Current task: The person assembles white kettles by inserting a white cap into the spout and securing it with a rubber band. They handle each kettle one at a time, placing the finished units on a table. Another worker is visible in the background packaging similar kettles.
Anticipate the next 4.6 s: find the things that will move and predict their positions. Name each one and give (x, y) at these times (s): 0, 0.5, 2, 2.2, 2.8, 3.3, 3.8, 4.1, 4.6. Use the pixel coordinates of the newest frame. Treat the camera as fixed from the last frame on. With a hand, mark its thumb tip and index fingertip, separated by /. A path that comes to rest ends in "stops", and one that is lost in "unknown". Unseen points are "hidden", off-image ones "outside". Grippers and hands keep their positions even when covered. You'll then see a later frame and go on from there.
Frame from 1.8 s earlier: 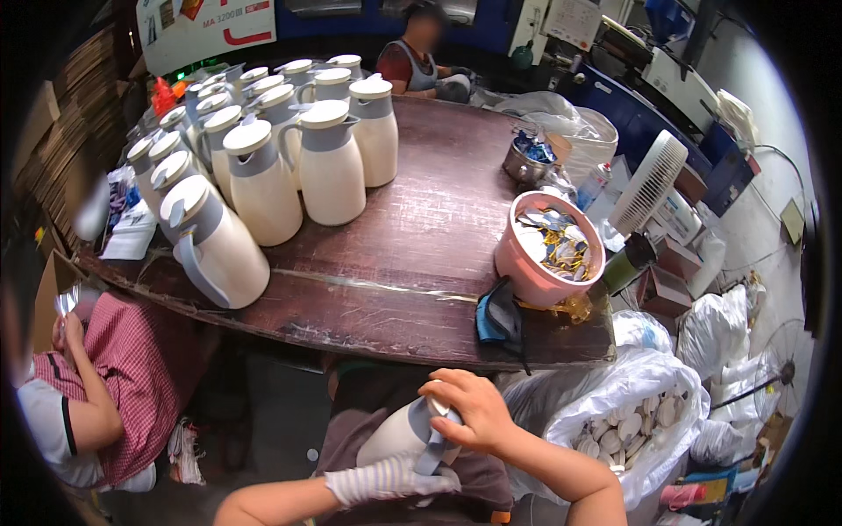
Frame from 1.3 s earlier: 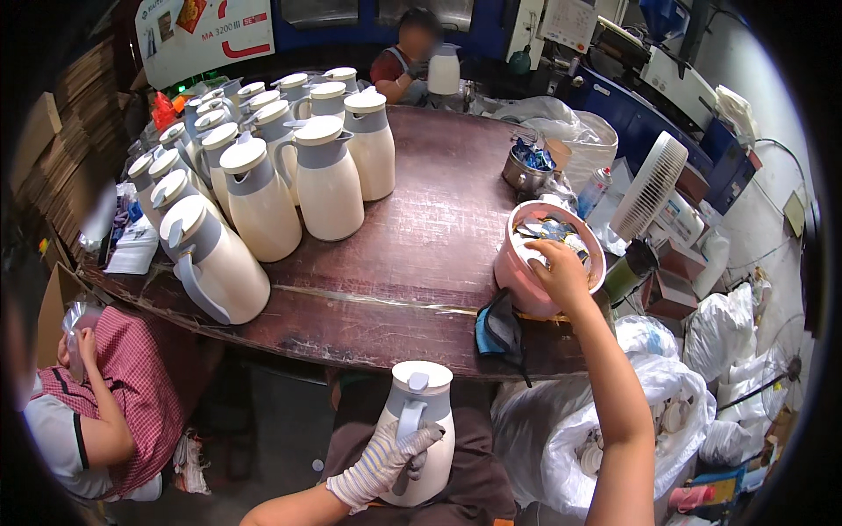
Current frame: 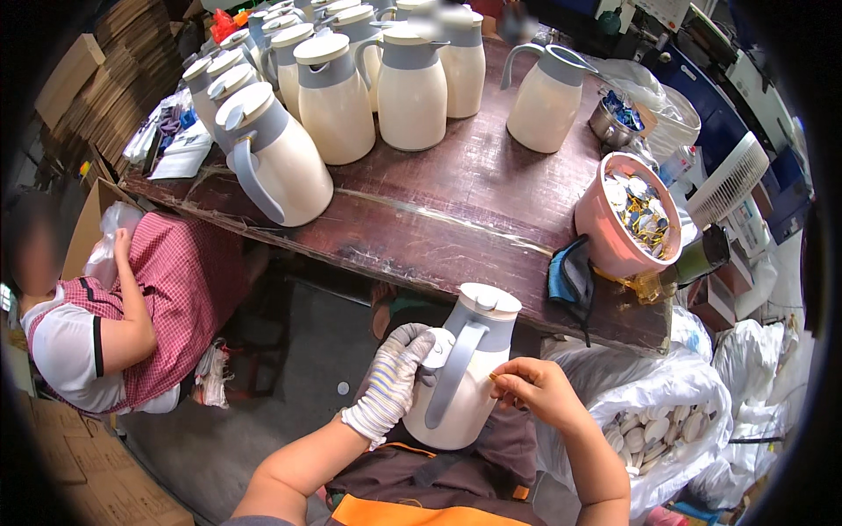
white kettle with grey handle: (460, 372) (458, 369) (428, 379) (427, 390) (389, 340) (273, 193) (299, 135) (297, 132) (297, 140)
white kettle with grey handle: (546, 101) (546, 101) (546, 101) (546, 101) (546, 101) (546, 101) (546, 101) (544, 104) (553, 118)
white round kettle lid: (489, 299) (497, 296) (451, 322) (453, 344) (379, 295) (233, 145) (271, 83) stops
round blue and white tag with gold elastic: (438, 346) (429, 327) (512, 387) (498, 397) (310, 316) (231, 201) (264, 132) (275, 141) hidden
left hand: (432, 336)/(436, 335) (424, 332)/(421, 313) (425, 364)/(407, 337) (421, 379)/(408, 348) (354, 350)/(324, 301) (255, 191)/(227, 188) (279, 116)/(262, 120) (290, 145)/(254, 133) (325, 252)/(322, 240)
right hand: (501, 376)/(494, 375) (509, 361)/(496, 341) (505, 401)/(518, 400) (490, 418)/(504, 414) (480, 433)/(484, 422) (482, 423)/(487, 408) (545, 231)/(551, 189) (568, 98)/(578, 61) (571, 104)/(591, 106)

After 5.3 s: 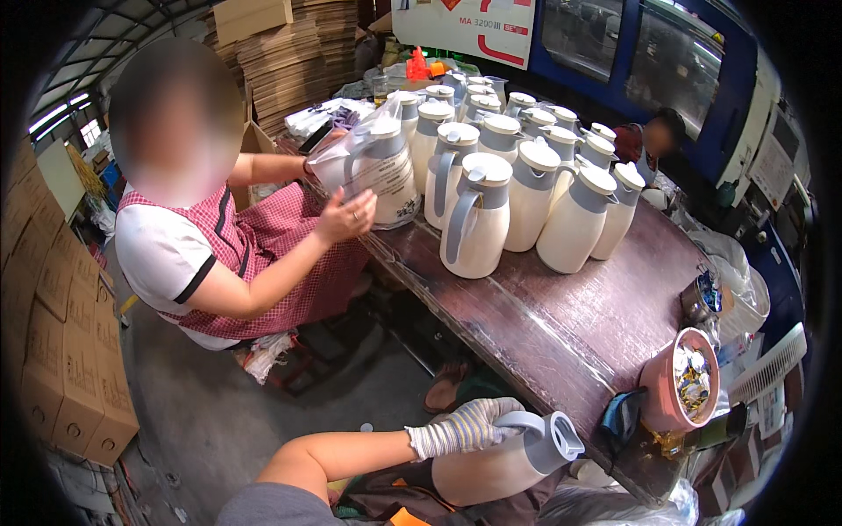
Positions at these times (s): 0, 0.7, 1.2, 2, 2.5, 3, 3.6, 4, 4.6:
white kettle with grey handle: (503, 463) (511, 468) (505, 470) (487, 476) (486, 473) (478, 478) (511, 461) (523, 450) (526, 446)
white round kettle lid: hidden hidden outside (546, 483) (544, 474) (519, 489) (559, 444) (567, 406) (569, 398)
left hand: (521, 436)/(529, 423) (531, 445)/(538, 433) (506, 468)/(525, 449) (508, 460)/(529, 447) (519, 446)/(518, 441) (509, 455)/(520, 442) (522, 514)/(541, 488) (543, 465)/(543, 464) (545, 442)/(544, 450)
right hand: outside outside outside/(637, 525) (516, 498)/(542, 462) (525, 483)/(544, 449) outside/(493, 490) (547, 447)/(553, 427) (683, 371)/(687, 366) (719, 358)/(718, 359)

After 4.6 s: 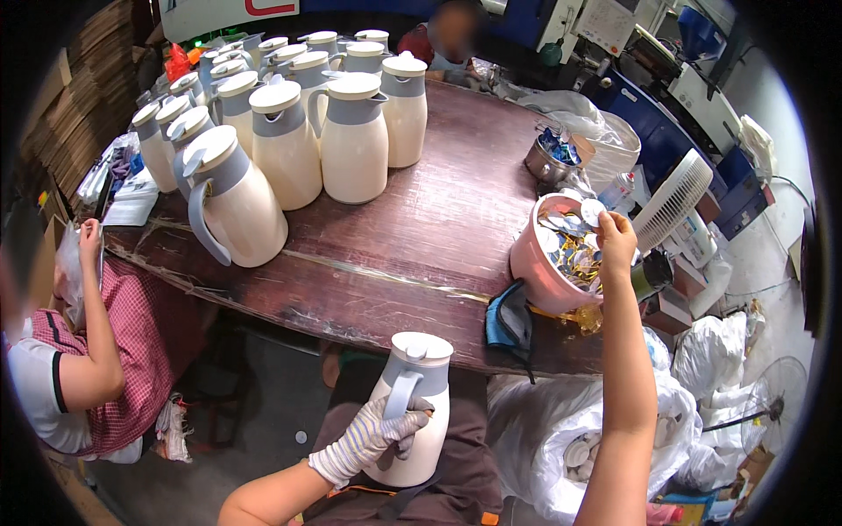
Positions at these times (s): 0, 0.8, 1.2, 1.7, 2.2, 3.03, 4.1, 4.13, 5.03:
white kettle with grey handle: (409, 414) (390, 426) (395, 424) (394, 424) (390, 429) (334, 432) (174, 234) (171, 240) (171, 240)
white kettle with grey handle: hidden hidden hidden hidden hidden (452, 119) (452, 119) (452, 119) (458, 137)
white round kettle lid: (421, 347) (382, 387) (392, 384) (390, 385) (367, 404) (317, 398) (134, 187) (134, 194) (134, 194)
round blue and white tag with gold elastic: (593, 213) (337, 417) (350, 405) (340, 423) (363, 431) (252, 408) (149, 233) stops
left hand: (419, 410)/(429, 411) (366, 376)/(366, 374) (366, 375)/(358, 358) (364, 385)/(360, 371) (402, 415)/(395, 372) (296, 406)/(296, 390) (234, 278)/(229, 278) (237, 280)/(233, 280) (322, 293)/(319, 289)
right hand: (599, 214)/(598, 214) (482, 388)/(480, 382) (438, 421)/(420, 419) (474, 400)/(465, 394) (401, 420)/(408, 399) (445, 436)/(442, 422) (468, 277)/(475, 245) (469, 264)/(478, 232) (484, 119)/(507, 128)

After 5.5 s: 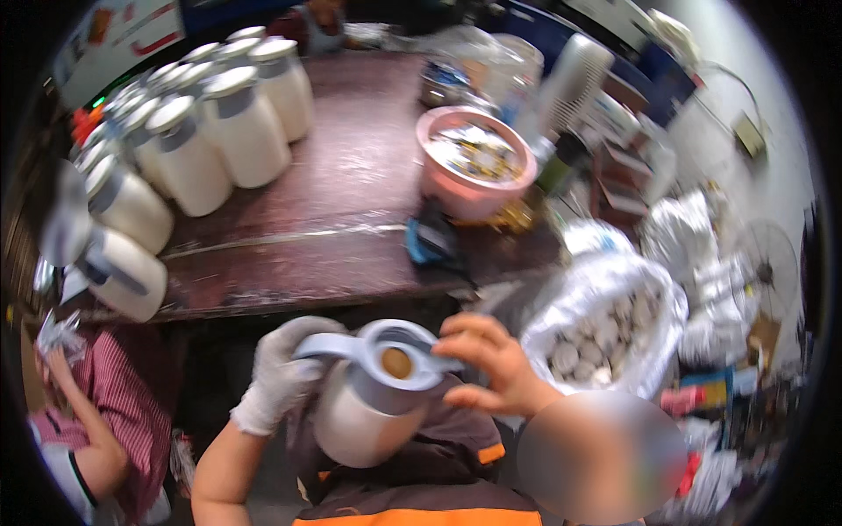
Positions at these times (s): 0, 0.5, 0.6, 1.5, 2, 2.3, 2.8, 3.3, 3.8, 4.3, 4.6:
white kettle with grey handle: (375, 397) (402, 416) (409, 416) (422, 378) (349, 402) (314, 421) (363, 371) (370, 384) (370, 328) (355, 315) (349, 338)
white round kettle lid: hidden hidden hidden (465, 361) (428, 380) (398, 426) (421, 320) (412, 365) (370, 286) (350, 273) (345, 276)
round blue and white tag with gold elastic: hidden hidden hidden hidden hidden hidden hidden hidden hidden (483, 136) (465, 212)
left hand: (338, 361)/(339, 333) (346, 403)/(345, 381) (356, 407)/(356, 381) (404, 405)/(404, 378) (376, 420)/(380, 382) (405, 350)/(403, 331) (397, 382)/(388, 360) (357, 407)/(360, 402) (385, 360)/(393, 361) (356, 331)/(370, 335) (306, 324)/(344, 333)
right hand: (447, 386)/(453, 346) (555, 341)/(571, 328) (554, 329)/(577, 312) (475, 350)/(464, 323) (413, 410)/(405, 352) (408, 457)/(367, 442) (408, 322)/(407, 300) (403, 398)/(382, 345) (463, 153)/(465, 147) (487, 132)/(488, 135) (476, 199)/(463, 194)

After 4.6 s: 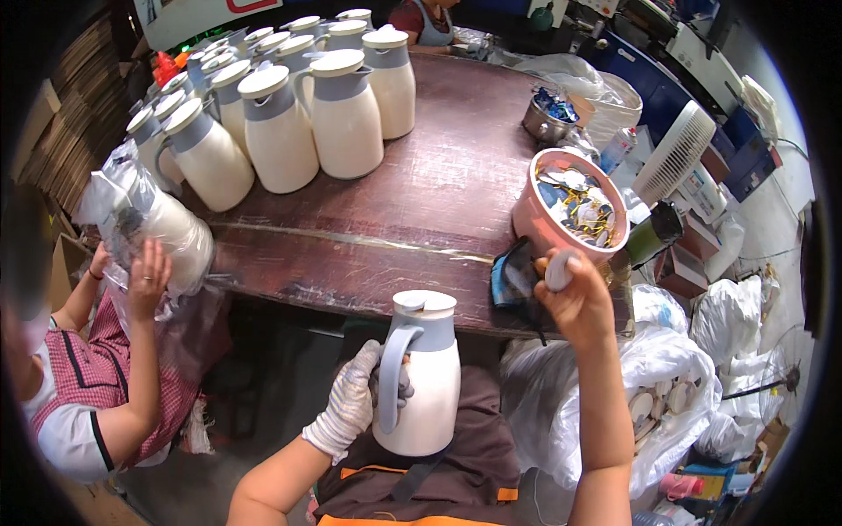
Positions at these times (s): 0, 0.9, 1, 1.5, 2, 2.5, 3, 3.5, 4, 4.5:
white kettle with grey handle: (418, 377) (408, 385) (403, 386) (403, 390) (373, 403) (368, 409) (327, 397) (180, 213) (195, 231) (207, 179)
white round kettle lid: (424, 302) (403, 314) (395, 319) (390, 318) (360, 339) (345, 349) (294, 345) (138, 167) (155, 194) (175, 139)
round blue and white tag with gold elastic: (559, 270) (351, 351) (364, 351) (408, 360) (413, 389) (414, 409) (241, 362) (153, 191) (180, 240) (197, 174)
left hand: (371, 342)/(405, 358) (360, 347)/(360, 340) (374, 354)/(368, 345) (418, 380)/(416, 338) (353, 371)/(352, 338) (355, 373)/(344, 346) (294, 370)/(283, 340) (173, 230)/(163, 229) (211, 261)/(209, 263) (236, 214)/(220, 214)
right hand: (573, 260)/(561, 250) (475, 365)/(461, 371) (471, 354)/(450, 334) (426, 373)/(438, 361) (425, 393)/(440, 394) (431, 411)/(448, 407) (445, 398)/(447, 392) (454, 398)/(452, 397) stops

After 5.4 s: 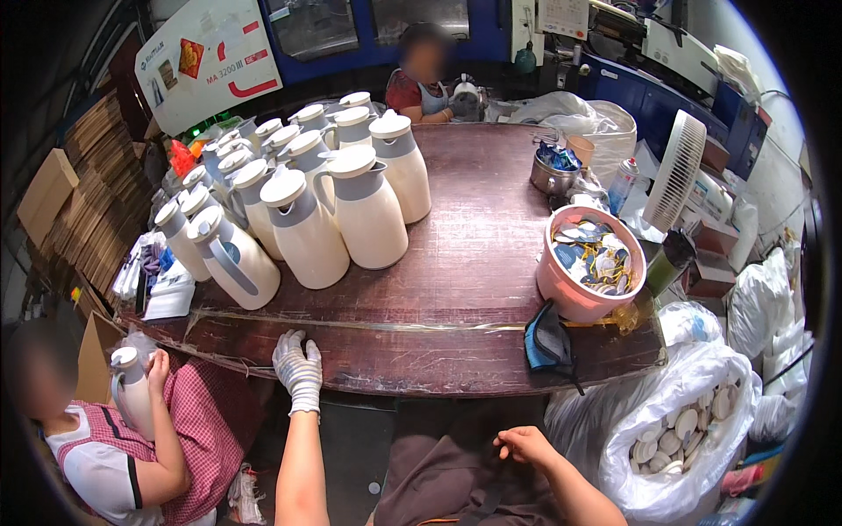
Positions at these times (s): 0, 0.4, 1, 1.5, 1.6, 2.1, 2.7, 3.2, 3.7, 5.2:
white kettle with grey handle: (464, 100) (464, 100) (464, 100) (464, 100) (464, 100) (464, 100) (449, 174) (346, 475) outside outside
left hand: (310, 343)/(301, 333) (310, 344)/(301, 334) (309, 345)/(300, 333) (307, 346)/(300, 335) (309, 345)/(302, 333) (322, 342)/(310, 331) (325, 351)/(313, 336) (448, 408)/(439, 354) (490, 477)/(494, 456) (495, 479)/(502, 449)
right hand: (502, 434)/(495, 444) (501, 435)/(495, 444) (501, 435)/(495, 445) (501, 435)/(495, 444) (499, 435)/(493, 443) (477, 264)/(476, 241) (465, 158)/(480, 133) (528, 483)/(533, 435) (681, 408)/(692, 401) (567, 435)/(562, 407)

